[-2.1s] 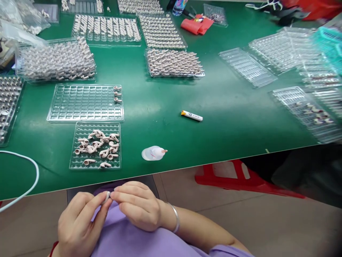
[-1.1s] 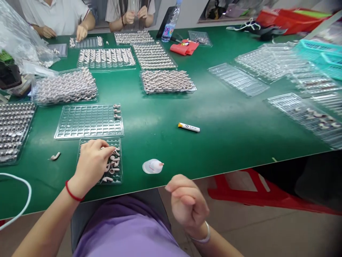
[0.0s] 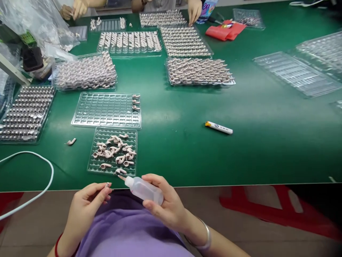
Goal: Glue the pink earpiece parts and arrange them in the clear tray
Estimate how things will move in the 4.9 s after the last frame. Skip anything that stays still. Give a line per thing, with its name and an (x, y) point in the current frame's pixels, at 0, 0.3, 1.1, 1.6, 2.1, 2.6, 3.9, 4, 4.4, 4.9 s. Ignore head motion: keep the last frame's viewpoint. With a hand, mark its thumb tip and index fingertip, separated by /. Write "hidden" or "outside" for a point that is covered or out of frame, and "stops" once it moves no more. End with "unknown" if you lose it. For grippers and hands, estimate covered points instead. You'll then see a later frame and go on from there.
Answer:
translucent glue bottle: (144, 190) (143, 189) (141, 191) (140, 191) (139, 191) (142, 191) (167, 160) stops
pink earpiece shell: (108, 186) (109, 185) (110, 182) (110, 182) (110, 182) (110, 182) (127, 192) stops
left hand: (109, 189)/(111, 186) (110, 189)/(111, 189) (107, 188)/(110, 180) (107, 187)/(111, 181) (107, 187)/(110, 181) (107, 187)/(110, 180) (128, 194)/(129, 198) (128, 194)/(129, 198) (129, 193)/(129, 196) (129, 192)/(129, 194)
right hand: (144, 202)/(143, 180) (143, 200)/(140, 179) (138, 203)/(137, 182) (138, 202)/(135, 182) (138, 201)/(135, 181) (140, 203)/(138, 183) (133, 193)/(132, 194) stops

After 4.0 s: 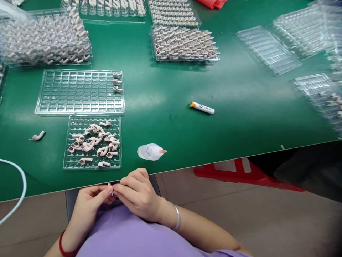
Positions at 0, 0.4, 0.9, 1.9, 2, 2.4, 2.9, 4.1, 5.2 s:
translucent glue bottle: (151, 152) (151, 152) (151, 152) (151, 152) (151, 152) (151, 152) (152, 147) (125, 188) (124, 189)
pink earpiece shell: (110, 188) (110, 188) (110, 187) (109, 102) (111, 93) (113, 93) (117, 97) stops
pink earpiece shell: hidden hidden hidden hidden hidden hidden (108, 125) (92, 181) (93, 182)
left hand: (112, 189)/(114, 192) (113, 188)/(113, 191) (113, 188)/(113, 189) (108, 103)/(108, 105) (109, 93)/(110, 96) (113, 93)/(112, 95) (109, 124)/(104, 125) (89, 187)/(91, 178) (89, 187)/(92, 179)
right hand: (117, 187)/(115, 190) (117, 187)/(115, 188) (116, 187)/(115, 188) (163, 145)/(158, 145) (159, 144)/(156, 141) (154, 152)/(155, 137) (137, 155)/(136, 140) (124, 199)/(122, 177) (124, 198)/(119, 177)

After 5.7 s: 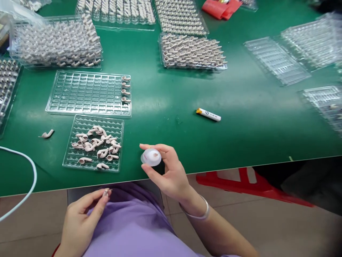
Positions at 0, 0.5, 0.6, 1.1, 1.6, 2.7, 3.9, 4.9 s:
pink earpiece shell: (126, 100) (126, 100) (126, 100) (126, 100) (126, 100) (126, 100) (126, 100) (132, 95)
pink earpiece shell: (106, 193) (113, 189) (115, 189) (116, 188) (117, 188) (119, 189) (114, 77) (117, 78)
left hand: (106, 199)/(107, 192) (114, 190)/(117, 191) (115, 190)/(118, 192) (116, 189)/(117, 188) (117, 188)/(117, 186) (115, 194)/(120, 192) (115, 77)/(114, 75) (137, 98)/(130, 98)
right hand: (145, 166)/(150, 151) (130, 192)/(127, 195) (123, 191)/(120, 191) (123, 188)/(121, 189) (123, 187)/(122, 189) (140, 205)/(138, 201) (138, 97)/(136, 98) (137, 94)/(134, 95)

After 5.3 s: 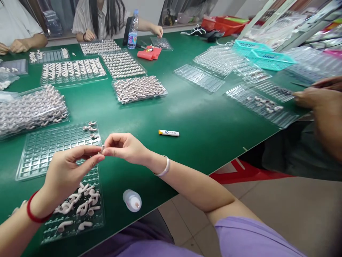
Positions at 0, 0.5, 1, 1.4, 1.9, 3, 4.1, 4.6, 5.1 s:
pink earpiece shell: (102, 149) outside outside (103, 254) (103, 255) (105, 256) (105, 253) outside outside
left hand: (103, 158)/(102, 153) outside/(101, 247) outside/(109, 254) (105, 255)/(112, 254) (107, 254)/(111, 251) outside/(113, 247) (108, 254)/(113, 247) outside outside
right hand: (101, 154)/(107, 153) outside outside (109, 256)/outside (108, 255)/outside outside (112, 256)/(111, 256) outside outside

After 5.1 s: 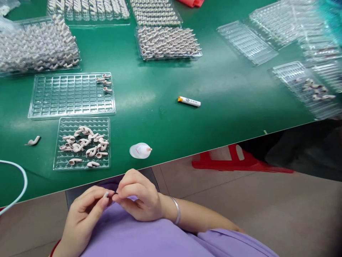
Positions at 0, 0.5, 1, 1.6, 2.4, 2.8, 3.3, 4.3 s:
pink earpiece shell: (106, 195) (107, 199) (107, 197) (109, 202) (113, 205) (113, 204) (116, 202) (119, 209)
left hand: (106, 199)/(112, 197) (104, 204)/(110, 194) (106, 203)/(116, 195) (108, 202)/(108, 224) (113, 204)/(112, 224) (111, 201)/(119, 201) (109, 205)/(118, 205) (118, 215)/(115, 220)
right hand: (119, 199)/(118, 200) (118, 203)/(121, 206) (119, 201)/(123, 204) (118, 203)/(122, 210) (125, 219)/(131, 222) (120, 207)/(124, 213) (122, 204)/(127, 214) (121, 214)/(133, 216)

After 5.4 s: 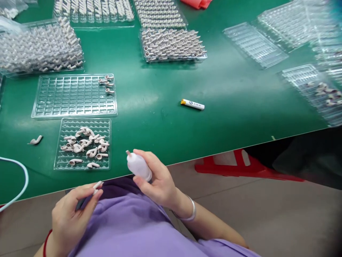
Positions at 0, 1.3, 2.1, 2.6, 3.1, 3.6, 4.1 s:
translucent glue bottle: (139, 166) (130, 188) (130, 189) (131, 190) (133, 188) (141, 150) (146, 152)
pink earpiece shell: (98, 186) (95, 181) (95, 181) (95, 181) (95, 182) (97, 193) (106, 189)
left hand: (96, 195)/(94, 192) (95, 187)/(98, 182) (97, 186)/(98, 183) (96, 186)/(98, 183) (96, 186)/(98, 183) (98, 197)/(93, 191) (108, 189)/(111, 189)
right hand: (134, 177)/(134, 154) (126, 200)/(125, 176) (126, 199)/(126, 176) (127, 199)/(126, 177) (129, 200)/(127, 176) (135, 159)/(141, 143) (113, 189)/(111, 189)

